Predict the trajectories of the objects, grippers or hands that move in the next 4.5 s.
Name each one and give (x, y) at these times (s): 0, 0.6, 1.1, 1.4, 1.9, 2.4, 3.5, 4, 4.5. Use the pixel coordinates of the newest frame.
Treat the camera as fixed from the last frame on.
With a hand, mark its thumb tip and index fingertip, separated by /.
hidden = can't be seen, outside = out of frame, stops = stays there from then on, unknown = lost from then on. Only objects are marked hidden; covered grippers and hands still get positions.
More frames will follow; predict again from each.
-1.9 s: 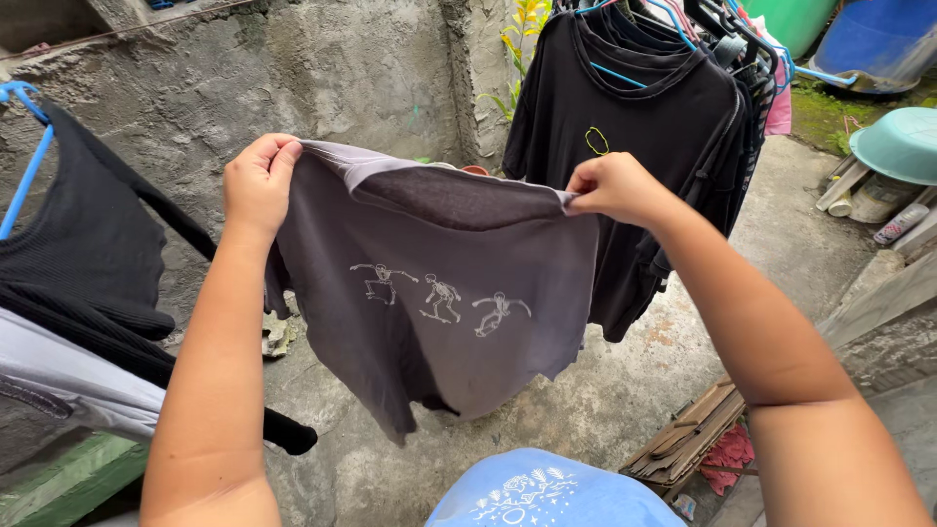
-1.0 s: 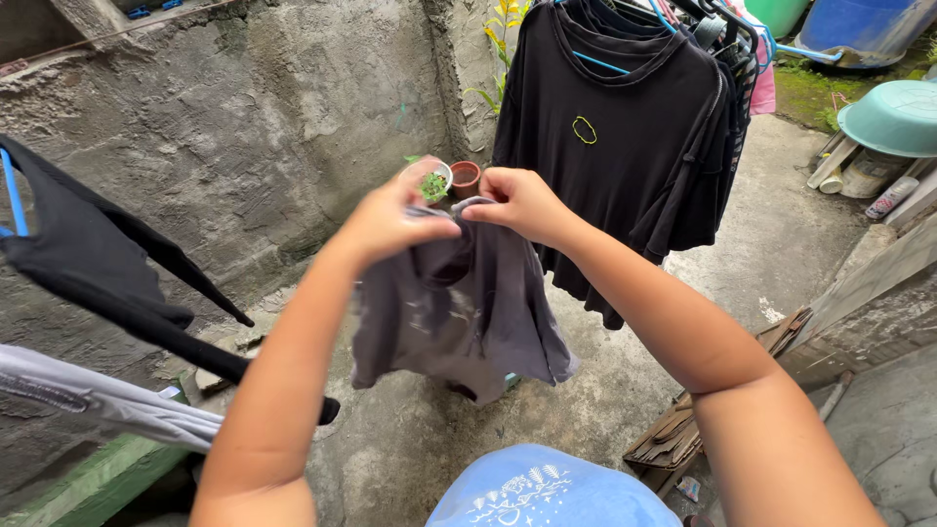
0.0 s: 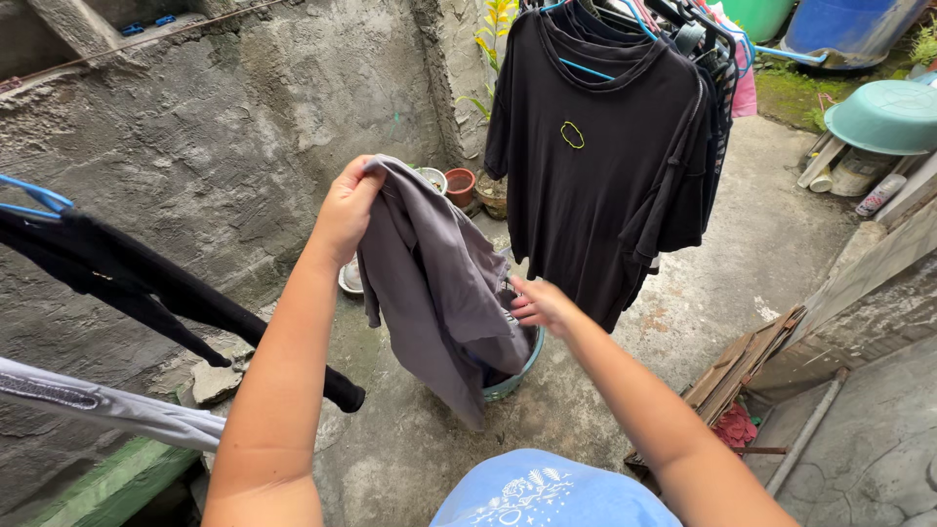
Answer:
gray T-shirt with skeleton print: (439, 293) (418, 297) (429, 327) (432, 319) (394, 308) (428, 297) (482, 253) (458, 272) (465, 244)
left hand: (378, 167)/(392, 166) (314, 215)/(324, 212) (404, 217)/(409, 213) (346, 222)/(342, 212) (351, 167)/(346, 164) (281, 208)/(275, 208) (311, 211)/(317, 219) (290, 195)/(287, 196) (292, 193)/(290, 170)
right hand: (516, 278)/(520, 290) (574, 211)/(570, 210) (442, 246)/(437, 225) (499, 186)/(496, 185) (476, 305)/(472, 291) (521, 213)/(510, 217) (590, 109)/(605, 114) (581, 147)/(585, 143) (599, 139)/(587, 118)

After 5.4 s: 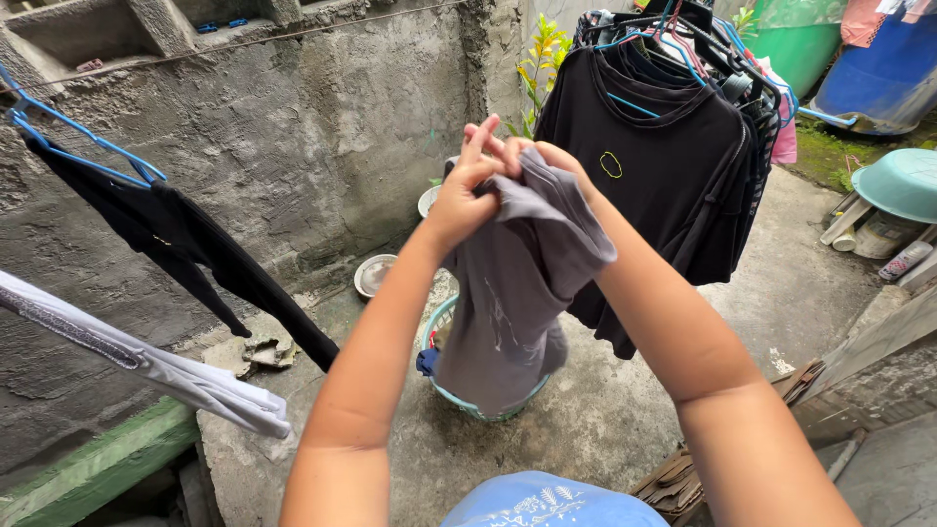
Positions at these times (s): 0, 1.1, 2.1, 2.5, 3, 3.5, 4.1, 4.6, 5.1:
gray T-shirt with skeleton print: (509, 285) (492, 268) (498, 259) (485, 325) (471, 339) (512, 336) (503, 287) (515, 314) (544, 329)
left hand: (500, 196)/(518, 175) (463, 193)/(441, 169) (406, 297)/(429, 282) (395, 266)/(426, 254) (434, 297)/(463, 295) (410, 277)/(441, 280) (423, 260)/(429, 255) (438, 285)/(429, 249) (479, 335)/(495, 323)
right hand: (522, 157)/(512, 170) (502, 208)/(487, 195) (575, 230)/(560, 205) (600, 346)/(582, 338) (536, 289)/(533, 275) (551, 250)/(538, 255) (572, 239)/(571, 233) (570, 266)/(565, 227) (593, 239)/(583, 239)

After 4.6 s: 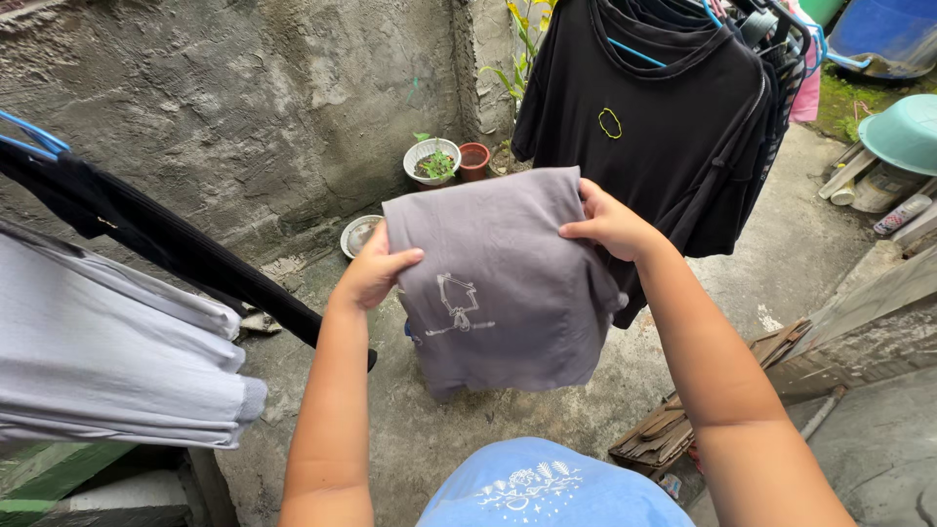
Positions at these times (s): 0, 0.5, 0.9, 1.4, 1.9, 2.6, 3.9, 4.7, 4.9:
gray T-shirt with skeleton print: (501, 281) (532, 295) (512, 304) (524, 273) (521, 314) (523, 345) (460, 246) (545, 233) (545, 233)
thin blue wire hanger: (637, 53) (637, 53) (637, 53) (637, 53) (637, 53) (637, 53) (637, 53) (637, 53) (648, 33)
left hand: (418, 252)/(409, 212) (464, 302)/(480, 289) (483, 268)/(500, 266) (453, 246)/(468, 231) (513, 247)/(527, 241) (498, 348)/(485, 386) (417, 258)/(405, 271) (610, 114)/(603, 82) (624, 88)/(620, 54)
right hand: (559, 230)/(555, 188) (585, 200)/(575, 200) (580, 261)/(547, 255) (595, 266)/(587, 234) (563, 323)/(538, 278) (542, 344)/(531, 330) (570, 342)/(564, 345) (670, 95)/(675, 74) (683, 55)/(701, 19)

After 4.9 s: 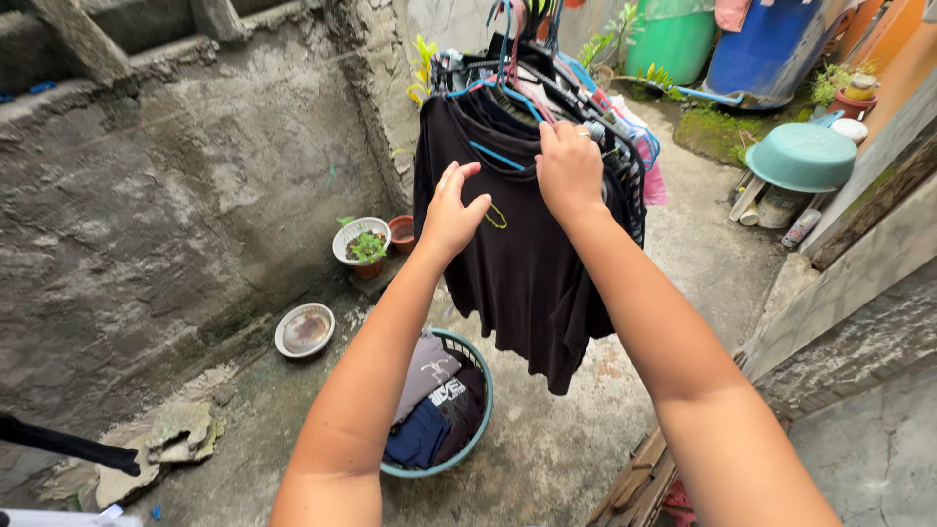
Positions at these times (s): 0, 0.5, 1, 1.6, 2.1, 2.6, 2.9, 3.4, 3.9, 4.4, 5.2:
black T-shirt with yellow print: (512, 242) (516, 240) (521, 274) (424, 386) (304, 502) outside outside outside outside outside outside
thin blue wire hanger: (501, 143) (490, 129) (448, 154) (381, 267) (166, 410) outside outside outside outside hidden hidden
left hand: (486, 199)/(476, 166) (458, 201)/(448, 170) (370, 201)/(314, 156) (229, 327)/(240, 315) (109, 444)/(130, 424) outside outside outside outside outside outside
right hand: (537, 161)/(544, 129) (524, 121)/(532, 120) (516, 153)/(520, 147) (396, 260)/(385, 263) (185, 381)/(162, 369) outside outside outside outside outside outside

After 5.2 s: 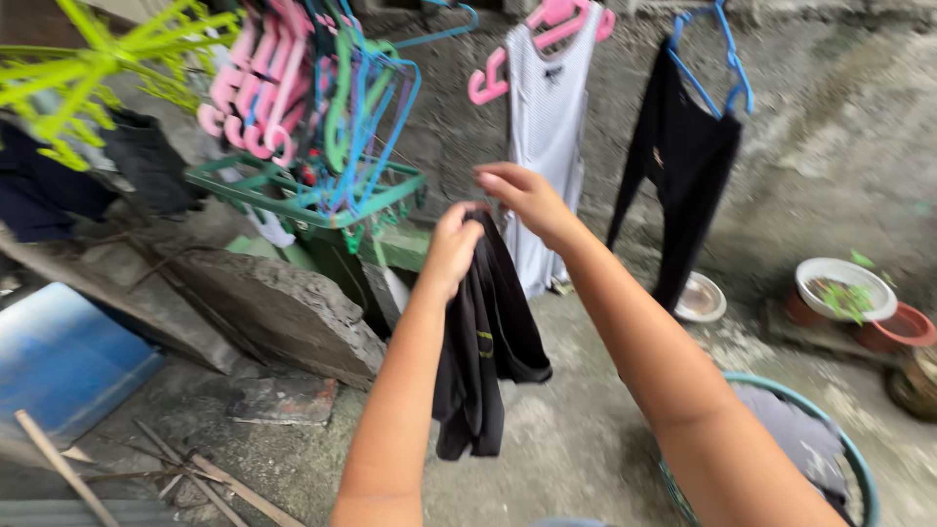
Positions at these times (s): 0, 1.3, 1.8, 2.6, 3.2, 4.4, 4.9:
black T-shirt with yellow print: (483, 340) (668, 427) (735, 469) (877, 432) outside outside outside
left hand: (478, 228)/(487, 212) (689, 349)/(689, 349) (790, 419)/(783, 404) outside outside/(925, 469) (931, 512)/(927, 505) (827, 413)/(846, 418)
right hand: (491, 184)/(481, 177) (726, 346)/(730, 308) (810, 438)/(792, 424) outside outside outside outside

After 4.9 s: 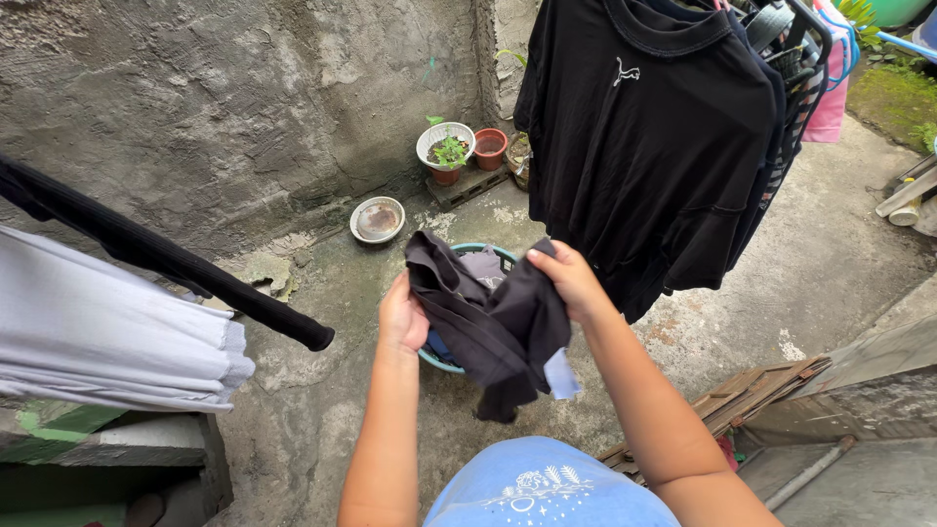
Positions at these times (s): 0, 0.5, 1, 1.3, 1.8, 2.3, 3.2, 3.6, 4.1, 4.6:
black T-shirt with yellow print: (495, 325) (507, 340) (486, 355) (473, 333) (469, 338) (447, 325) (458, 331) (460, 321) (469, 323) (440, 337)
left hand: (405, 271)/(419, 264) (460, 268)/(476, 267) (474, 276)/(484, 273) (409, 252)/(417, 251) (423, 237)/(449, 243) (372, 188)/(398, 192) (456, 309)/(466, 303) (377, 270)/(380, 269) (360, 262)/(380, 263) (421, 243)/(440, 234)
right hand: (532, 253)/(530, 254) (486, 269)/(479, 269) (488, 273)/(487, 262) (526, 286)/(532, 254) (536, 291)/(538, 276) (491, 330)/(486, 324) (462, 292)/(451, 290) (561, 267)/(549, 263) (606, 285)/(605, 280) (453, 318)/(463, 288)

